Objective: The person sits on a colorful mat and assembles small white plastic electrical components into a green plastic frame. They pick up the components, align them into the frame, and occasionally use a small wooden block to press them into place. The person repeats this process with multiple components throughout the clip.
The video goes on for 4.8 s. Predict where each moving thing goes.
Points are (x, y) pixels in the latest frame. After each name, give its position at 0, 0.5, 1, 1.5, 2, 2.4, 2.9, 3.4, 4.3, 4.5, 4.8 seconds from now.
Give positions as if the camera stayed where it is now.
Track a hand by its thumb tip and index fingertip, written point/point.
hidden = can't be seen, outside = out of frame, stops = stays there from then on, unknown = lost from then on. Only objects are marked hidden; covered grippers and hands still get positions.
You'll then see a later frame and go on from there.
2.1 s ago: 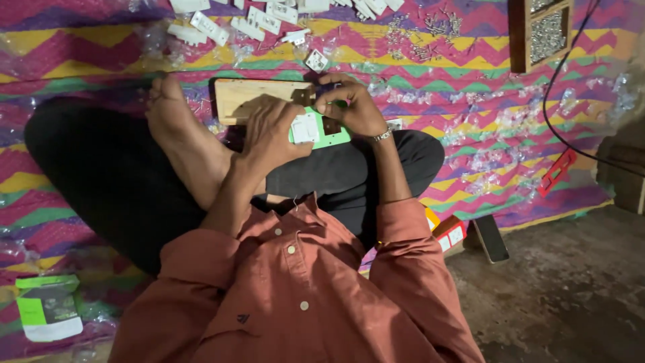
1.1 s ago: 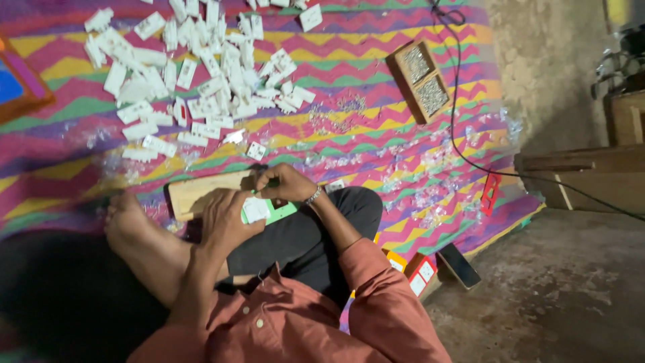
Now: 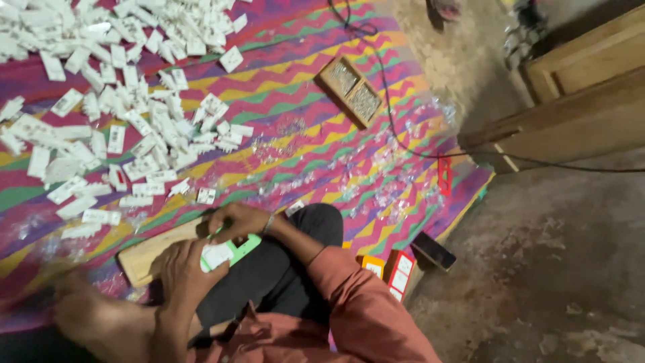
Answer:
green plastic switch frame with white components: (226, 251) (226, 250) (225, 251) (231, 240) (187, 224) (161, 229) (182, 222) (196, 211) (187, 234) stops
left hand: (223, 258)/(208, 240) (226, 259)/(207, 242) (228, 263)/(206, 234) (237, 266)/(214, 222) (203, 241)/(172, 231) (163, 244)/(177, 226) (172, 240)/(206, 223) (207, 235)/(188, 213) (204, 241)/(196, 229) (201, 243)/(196, 229) (208, 242)/(202, 233)
right hand: (217, 243)/(216, 236) (215, 243)/(214, 237) (210, 246)/(215, 239) (371, 145)/(361, 124) (321, 113)/(319, 108) (270, 150)/(267, 141) (269, 149)/(270, 146) (273, 142)/(272, 145) (207, 221)/(199, 220) (206, 225)/(197, 224) (203, 228)/(198, 230)

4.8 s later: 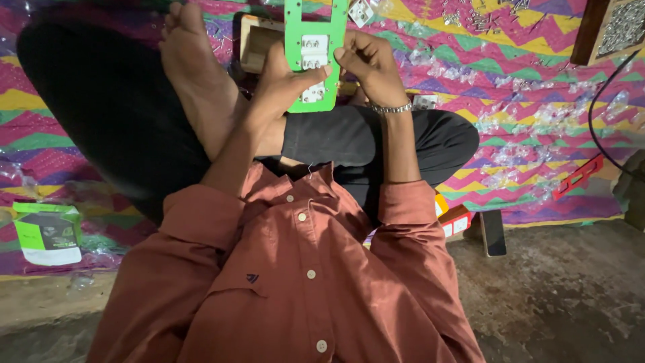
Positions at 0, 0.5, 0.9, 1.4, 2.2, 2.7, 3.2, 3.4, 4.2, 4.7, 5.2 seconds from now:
green plastic switch frame with white components: (314, 46) (316, 52) (314, 48) (315, 49) (317, 51) (307, 41) (314, 44) (311, 47) (329, 41) (321, 65) (320, 70)
left hand: (328, 69)/(327, 54) (328, 73)/(327, 52) (327, 67)/(332, 45) (323, 68)/(307, 48) (322, 70)/(304, 47) (320, 60)/(317, 28) (322, 65)/(322, 42) (320, 69)/(325, 46) (319, 65)/(320, 33) (316, 80)/(310, 51) (316, 89)/(315, 60)
right hand: (336, 50)/(328, 48) (339, 53)/(327, 44) (356, 35)/(340, 45) (346, 39)/(343, 30) (344, 42)/(342, 35) (367, 28)/(359, 26) (330, 40)/(325, 36) (330, 45)/(327, 45) (393, 16)/(381, 21) (322, 49)/(324, 38) (324, 56)/(327, 37)

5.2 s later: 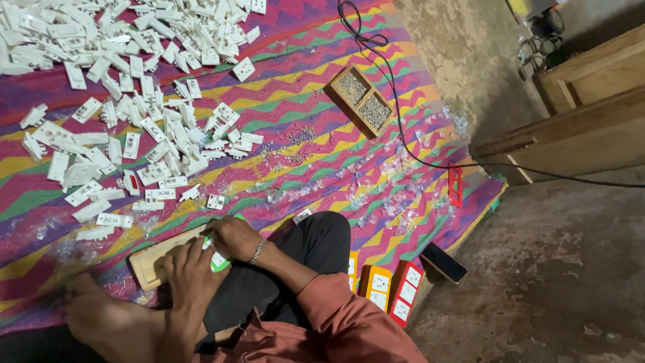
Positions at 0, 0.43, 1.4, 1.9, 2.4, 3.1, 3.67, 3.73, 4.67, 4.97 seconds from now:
right hand: (215, 241)/(210, 229) (213, 239)/(209, 229) (216, 239)/(221, 230) (215, 240)/(212, 232) (218, 239)/(221, 228) (216, 237)/(221, 230) (214, 238)/(215, 232) (215, 236)/(220, 232) (300, 139)/(299, 134) (294, 139)/(296, 135)

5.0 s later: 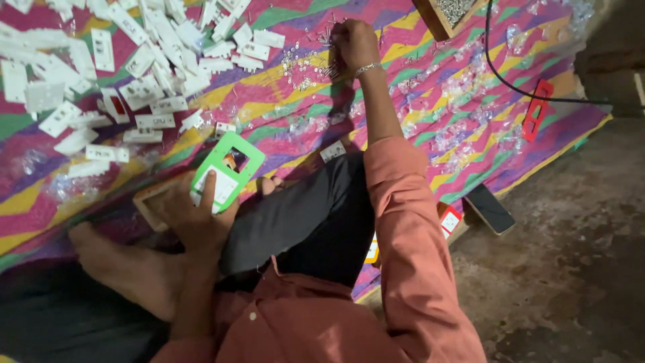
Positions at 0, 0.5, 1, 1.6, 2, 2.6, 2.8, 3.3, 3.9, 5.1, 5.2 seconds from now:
green plastic switch frame with white components: (225, 174) (220, 168) (219, 162) (236, 164) (243, 173) (242, 173) (242, 173) (245, 171) (238, 167) (238, 176) (236, 174)
left hand: (234, 194)/(212, 174) (221, 197)/(200, 177) (225, 187)/(209, 167) (245, 189)/(223, 169) (252, 191)/(236, 170) (249, 189)/(233, 167) (248, 189)/(236, 170) (249, 189)/(240, 173) (252, 189)/(239, 176) (247, 190)/(236, 171) (246, 187)/(235, 169)
right hand: (330, 30)/(333, 23) (326, 35)/(325, 29) (328, 26)/(332, 20) (261, 111)/(284, 121) (240, 145)/(251, 146) (234, 158)/(245, 152) (235, 157)/(248, 150) (238, 148)/(253, 146) (240, 161)/(242, 154) (233, 167)/(230, 153) (231, 164)/(226, 153)

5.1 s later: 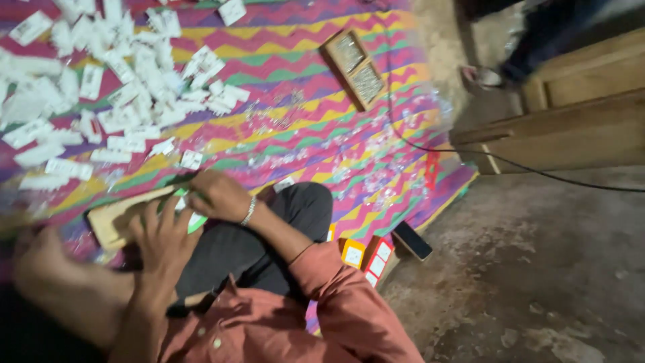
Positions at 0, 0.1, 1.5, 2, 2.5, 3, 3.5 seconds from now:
right hand: (189, 200)/(188, 187) (187, 199)/(183, 188) (188, 196)/(186, 185) (187, 192)/(178, 182) (179, 190)/(180, 184) (190, 193)/(182, 182) (186, 196)/(183, 189)

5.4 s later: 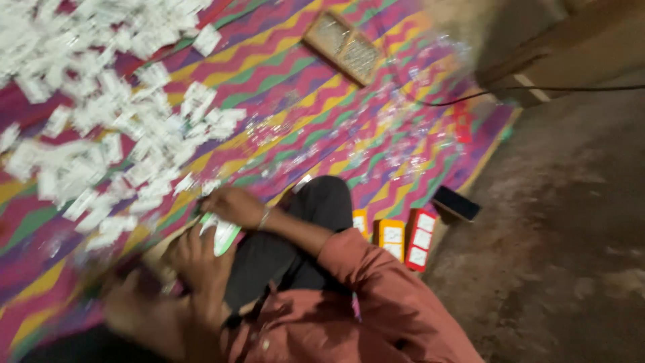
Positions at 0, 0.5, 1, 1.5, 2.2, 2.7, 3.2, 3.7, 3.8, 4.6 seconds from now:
green plastic switch frame with white components: (221, 231) (182, 215) (199, 214) (206, 216) (212, 215) (191, 224) (173, 229) (168, 231) (171, 229) (191, 221)
left hand: (233, 239)/(213, 226) (194, 235)/(188, 217) (206, 234)/(216, 213) (213, 234)/(222, 217) (221, 234)/(221, 218) (197, 237)/(199, 217) (180, 239)/(184, 215) (178, 243)/(183, 219) (180, 241)/(182, 218) (190, 236)/(210, 215)
right hand: (209, 206)/(210, 201) (245, 166)/(240, 163) (224, 193)/(219, 187) (215, 213)/(213, 208) (219, 211)/(222, 207) (206, 232)/(190, 199) (205, 237)/(179, 213) (204, 227)/(175, 212) (210, 221)/(176, 205) (222, 190)/(198, 182)

